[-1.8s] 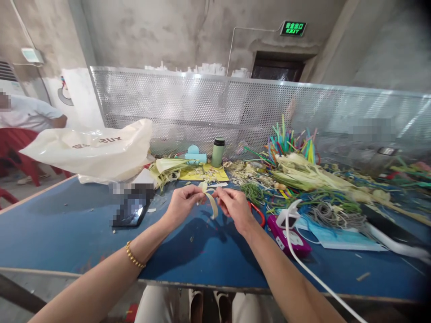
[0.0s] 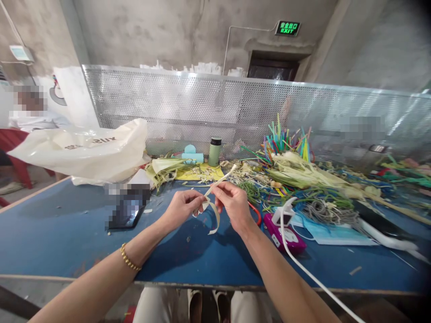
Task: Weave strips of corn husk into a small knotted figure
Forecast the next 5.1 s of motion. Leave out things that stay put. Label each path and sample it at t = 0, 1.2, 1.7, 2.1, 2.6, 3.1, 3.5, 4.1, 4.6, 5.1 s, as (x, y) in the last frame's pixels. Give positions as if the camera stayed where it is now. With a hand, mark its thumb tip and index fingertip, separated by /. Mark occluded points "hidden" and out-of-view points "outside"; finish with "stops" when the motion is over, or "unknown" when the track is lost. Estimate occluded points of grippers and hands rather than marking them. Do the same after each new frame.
pale woven corn husk strips: (207, 200) (210, 205) (205, 201) (199, 195) (203, 191) (207, 198) (202, 197) (202, 196) (204, 198) (204, 207)
left hand: (207, 197)/(206, 206) (209, 207)/(211, 208) (209, 202)/(203, 202) (202, 193)/(196, 191) (201, 194)/(197, 191) (204, 203)/(207, 198) (202, 191)/(202, 198) (202, 192)/(205, 200) (204, 195)/(202, 203) (206, 205)/(202, 213)
right hand: (214, 187)/(211, 190) (215, 192)/(213, 194) (212, 193)/(206, 186) (196, 204)/(201, 210) (221, 183)/(219, 198) (211, 188)/(210, 192) (206, 194)/(206, 201) (207, 191)/(211, 195) (209, 191)/(210, 193) (207, 194)/(206, 195)

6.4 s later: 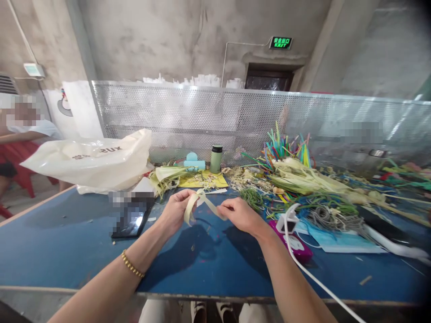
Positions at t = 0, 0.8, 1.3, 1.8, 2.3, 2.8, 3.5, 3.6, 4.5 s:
pale woven corn husk strips: (200, 196) (202, 195) (202, 199) (205, 201) (204, 205) (199, 201) stops
left hand: (200, 197)/(197, 201) (203, 196)/(201, 202) (202, 198)/(201, 197) (207, 202)/(206, 213) (207, 205)/(202, 214) (200, 198)/(200, 205) (197, 202)/(195, 206) (196, 202)/(193, 206) (199, 197)/(193, 207)
right hand: (216, 206)/(222, 217) (199, 184)/(200, 194) (202, 187)/(205, 198) (201, 192)/(204, 193) (199, 192)/(203, 192) (198, 194)/(199, 195) (197, 195)/(192, 196) (197, 194)/(191, 196) (199, 191)/(202, 203)

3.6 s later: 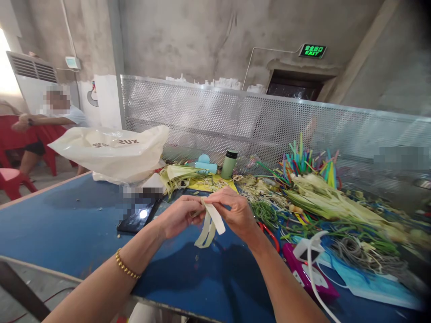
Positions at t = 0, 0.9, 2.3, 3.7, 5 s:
pale woven corn husk strips: (207, 209) (208, 207) (201, 202) (201, 204) (204, 207)
left hand: (207, 209)/(204, 213) (210, 204)/(203, 214) (201, 196)/(195, 205) (203, 195)/(200, 199) (209, 201)/(203, 211)
right hand: (210, 201)/(203, 202) (211, 198)/(213, 211) (213, 204)/(207, 206) (203, 211)/(202, 219) (210, 205)/(207, 203)

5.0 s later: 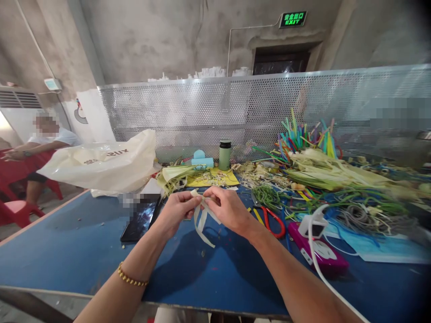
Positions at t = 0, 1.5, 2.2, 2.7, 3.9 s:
pale woven corn husk strips: (201, 203) (195, 200) (198, 198) (188, 198) (196, 199)
left hand: (204, 197)/(201, 207) (199, 195)/(193, 203) (198, 193)/(197, 199) (190, 188)/(185, 199) (193, 190)/(189, 199)
right hand: (207, 200)/(204, 198) (199, 206)/(194, 205) (201, 197)/(198, 200) (194, 210)/(189, 210) (198, 210)/(199, 205)

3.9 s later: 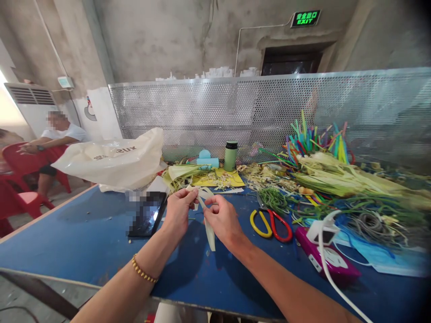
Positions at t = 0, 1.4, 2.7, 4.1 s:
pale woven corn husk strips: (203, 198) (208, 199) (211, 201) (206, 201)
left hand: (200, 190)/(195, 198) (211, 198)/(211, 201) (214, 202)/(214, 201) (212, 202)/(211, 200)
right hand: (204, 209)/(204, 205) (213, 196)/(211, 200) (218, 193)/(220, 201) (217, 199)/(213, 195)

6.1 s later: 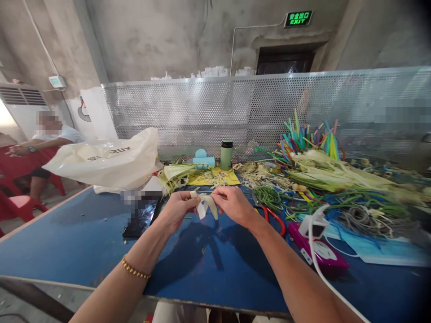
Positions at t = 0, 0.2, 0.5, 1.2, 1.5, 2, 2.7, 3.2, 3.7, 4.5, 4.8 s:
right hand: (214, 196)/(213, 204) (212, 199)/(212, 208) (208, 203)/(204, 202) (214, 191)/(218, 203) (204, 201)/(208, 213) (209, 209)/(209, 209) (209, 200)/(208, 200) (205, 209)/(203, 213) (205, 210)/(195, 209) (202, 205)/(206, 217) (206, 197)/(208, 208)

